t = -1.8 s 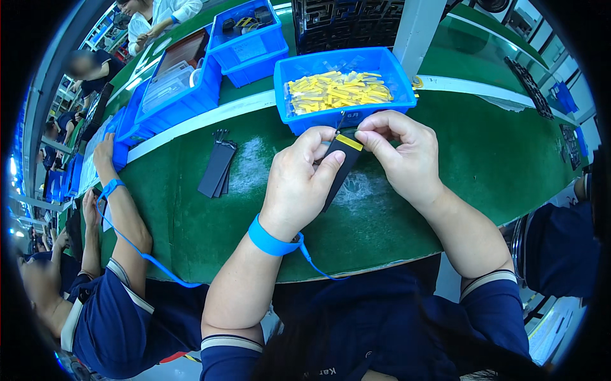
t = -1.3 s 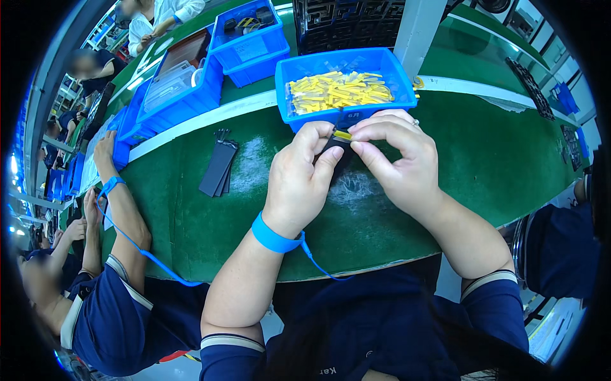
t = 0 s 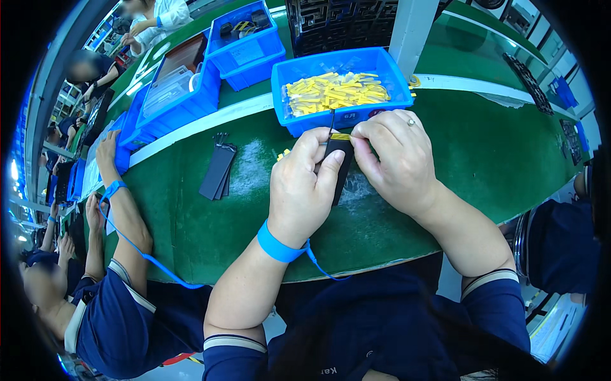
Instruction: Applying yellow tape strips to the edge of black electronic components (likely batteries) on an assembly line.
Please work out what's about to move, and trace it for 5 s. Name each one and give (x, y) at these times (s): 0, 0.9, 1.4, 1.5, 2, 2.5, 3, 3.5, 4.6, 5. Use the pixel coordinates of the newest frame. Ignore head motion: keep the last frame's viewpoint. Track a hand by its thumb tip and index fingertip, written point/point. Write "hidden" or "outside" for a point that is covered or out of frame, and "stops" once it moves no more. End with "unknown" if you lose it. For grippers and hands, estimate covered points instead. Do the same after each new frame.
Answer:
black battery with wire lead: (338, 167) (333, 162) (333, 159) (323, 150) (219, 169) stops
yellow backing strip: (341, 137) (339, 135) (339, 140) (331, 152) (332, 153) hidden hidden hidden hidden hidden
bunch of yellow backing strips: (284, 154) (284, 154) (284, 154) (284, 154) (284, 154) (284, 154) (292, 165) (290, 165) (299, 172) (299, 172)
left hand: (339, 154)/(332, 135) (338, 151)/(329, 135) (336, 154)/(331, 137) (324, 149)/(319, 135) (293, 145)/(288, 126) (297, 150)/(296, 144) (283, 165)/(296, 148) (282, 166)/(287, 148) (287, 176)/(280, 166) (288, 176)/(282, 166)
right hand: (355, 141)/(363, 134) (356, 139)/(358, 131) (356, 146)/(360, 140) (350, 157)/(354, 151) (348, 158)/(348, 155) (342, 162)/(343, 160) (342, 163)/(343, 160) (343, 167)/(345, 161) (346, 171)/(349, 165) (336, 184)/(322, 168)

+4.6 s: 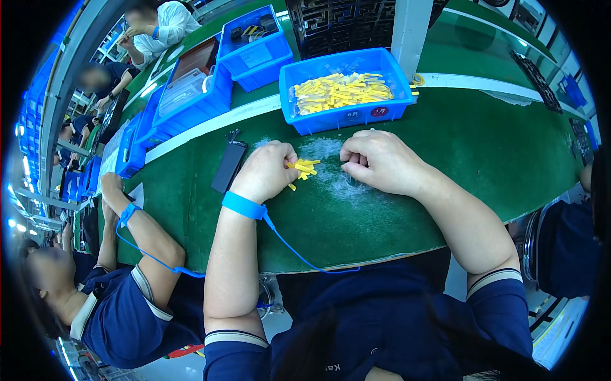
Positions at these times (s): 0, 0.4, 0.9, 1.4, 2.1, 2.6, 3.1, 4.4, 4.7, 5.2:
bunch of yellow backing strips: (305, 169) (305, 169) (302, 166) (284, 95) hidden hidden hidden hidden hidden hidden
left hand: (295, 173)/(288, 163) (296, 173)/(290, 164) (301, 176)/(301, 167) (281, 104)/(279, 98) (290, 188)/(288, 177) (298, 94)/(297, 91) (296, 109)/(297, 108) (322, 113)/(322, 110) stops
right hand: (349, 168)/(353, 163) (340, 181)/(327, 165) (327, 180)/(312, 168) (344, 154)/(337, 148) (339, 169)/(334, 163) (339, 168)/(334, 163) (543, 354)/(539, 343) outside outside outside

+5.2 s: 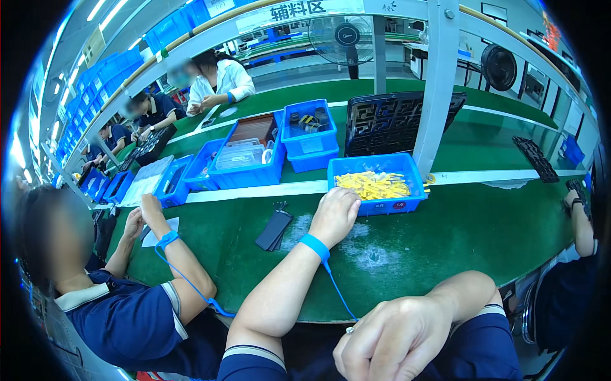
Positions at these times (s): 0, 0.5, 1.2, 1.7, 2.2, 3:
right hand: outside outside outside outside outside (476, 377)/outside

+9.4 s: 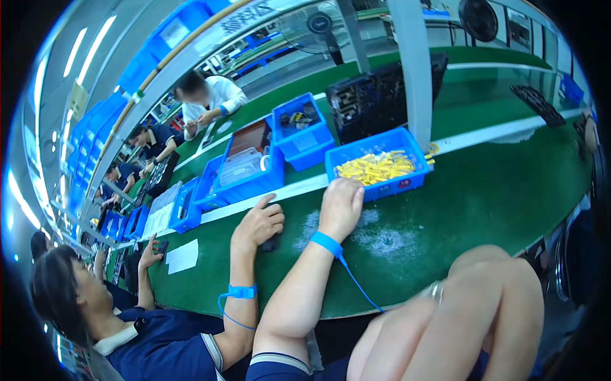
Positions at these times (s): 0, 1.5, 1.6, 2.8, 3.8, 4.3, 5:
left hand: (362, 189)/(361, 187) (365, 190)/(363, 187) (364, 190)/(363, 187) (349, 189)/(349, 187) (351, 194)/(350, 185) (360, 210)/(356, 190) (352, 181)/(348, 181)

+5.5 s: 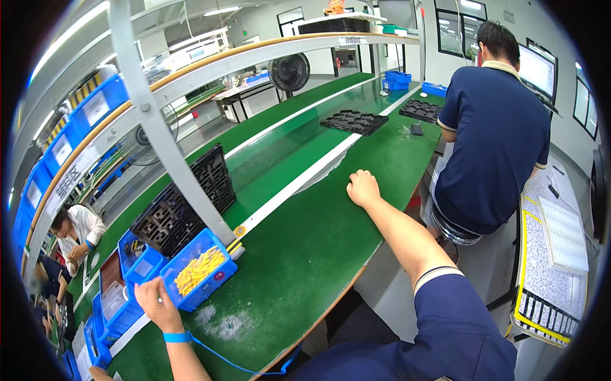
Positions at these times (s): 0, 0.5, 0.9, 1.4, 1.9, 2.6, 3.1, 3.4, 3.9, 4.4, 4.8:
small stack of black batteries: (416, 130) (416, 130) (415, 128) (400, 139) (254, 255) (225, 330) (233, 343) stops
yellow and black tape sheet: (234, 247) (234, 247) (234, 247) (234, 247) (234, 247) (249, 235) (250, 235) (249, 232) (197, 289) (208, 276) (208, 283)
clear film liner: hidden hidden hidden hidden hidden hidden hidden hidden (192, 302) (205, 313) hidden
left hand: (160, 282)/(159, 280) (187, 300)/(183, 296) (157, 310)/(151, 306) (172, 304)/(173, 303) (237, 296)/(234, 285) (231, 325)/(231, 319) (206, 318)/(203, 313) (200, 311)/(202, 308) (188, 306)/(182, 296) (198, 316)/(194, 310) (203, 322)/(193, 316)
right hand: (351, 184)/(354, 181) (391, 150)/(395, 148) (413, 131)/(427, 126) (404, 144)/(406, 136) (277, 264)/(267, 238) (243, 238)/(253, 233) (242, 239)/(253, 235) (242, 233)/(251, 232) (193, 293)/(195, 292) (202, 285)/(201, 280) (203, 289)/(201, 284)

